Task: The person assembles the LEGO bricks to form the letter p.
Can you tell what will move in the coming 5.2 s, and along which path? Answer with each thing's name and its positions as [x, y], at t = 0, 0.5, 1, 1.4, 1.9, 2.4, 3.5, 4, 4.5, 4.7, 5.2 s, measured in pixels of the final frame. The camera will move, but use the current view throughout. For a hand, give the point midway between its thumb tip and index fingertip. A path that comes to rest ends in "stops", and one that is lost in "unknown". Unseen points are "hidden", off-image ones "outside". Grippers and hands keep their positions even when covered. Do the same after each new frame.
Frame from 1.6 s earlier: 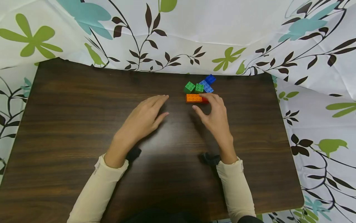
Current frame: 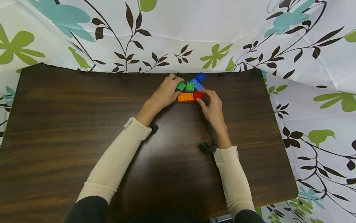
green square brick: [181, 87] [175, 88] [170, 93] [165, 100] [162, 104] [161, 105] hidden hidden hidden hidden hidden
red square brick: [198, 95] [198, 95] [199, 93] [194, 93] [185, 95] [173, 97] [161, 101] stops
left hand: [182, 86] [176, 88] [170, 93] [164, 100] [161, 106] stops
right hand: [198, 94] [198, 93] [199, 91] [194, 91] [185, 93] [172, 95] [158, 101] stops

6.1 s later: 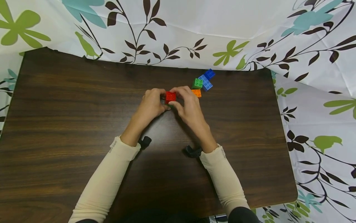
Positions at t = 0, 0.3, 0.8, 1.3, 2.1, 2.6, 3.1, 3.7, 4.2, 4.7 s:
orange rectangular brick: [196, 93] [196, 93] [196, 93] [196, 93] [193, 93] [193, 93] [193, 93] [192, 94] [190, 93] [187, 92]
right hand: [167, 97] [167, 97] [167, 97] [172, 99] [192, 92] [195, 94] [195, 94] [195, 94] [193, 93] [189, 93]

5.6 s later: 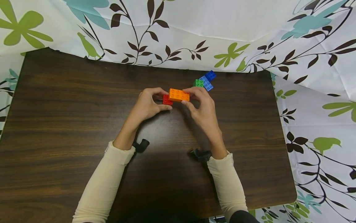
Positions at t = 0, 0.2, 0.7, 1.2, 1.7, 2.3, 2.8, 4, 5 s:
orange rectangular brick: [179, 95] [176, 97] [172, 99] stops
right hand: [181, 96] [178, 97] [174, 99] [173, 99] [174, 99] [175, 99] [174, 99] [173, 99] [190, 92]

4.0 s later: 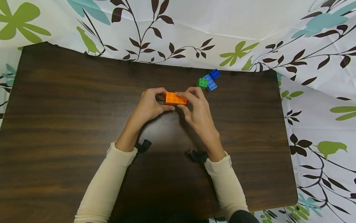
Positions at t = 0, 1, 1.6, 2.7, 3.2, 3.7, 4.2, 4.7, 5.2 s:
tall green square brick: [202, 83] [202, 83] [202, 84] [199, 90] [199, 90] [200, 89] [201, 88] [199, 89] [197, 87]
right hand: [176, 99] [193, 92] [200, 86] [198, 88] [198, 88] [199, 87] [200, 86] [198, 86] [196, 84]

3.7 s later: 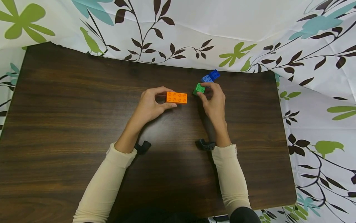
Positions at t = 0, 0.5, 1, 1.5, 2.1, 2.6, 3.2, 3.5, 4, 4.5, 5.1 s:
tall green square brick: [200, 89] [200, 88] [199, 88] [197, 86] [192, 85] [182, 87] [175, 91] [174, 92] stops
right hand: [199, 87] [199, 86] [198, 86] [196, 84] [190, 84] [181, 86] [173, 89] [171, 91] stops

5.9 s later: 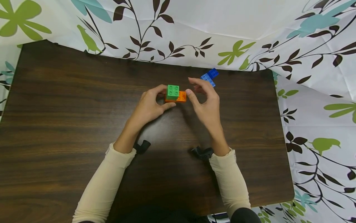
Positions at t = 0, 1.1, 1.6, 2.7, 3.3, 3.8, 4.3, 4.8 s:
dark blue square brick: [213, 73] [213, 73] [213, 73] [213, 73] [216, 73] [216, 72] [214, 73] [205, 77]
left hand: [172, 97] [177, 92] [176, 93] stops
right hand: [187, 83] [211, 77] [218, 74] [215, 71] [222, 70] [221, 68] [219, 69] [212, 74]

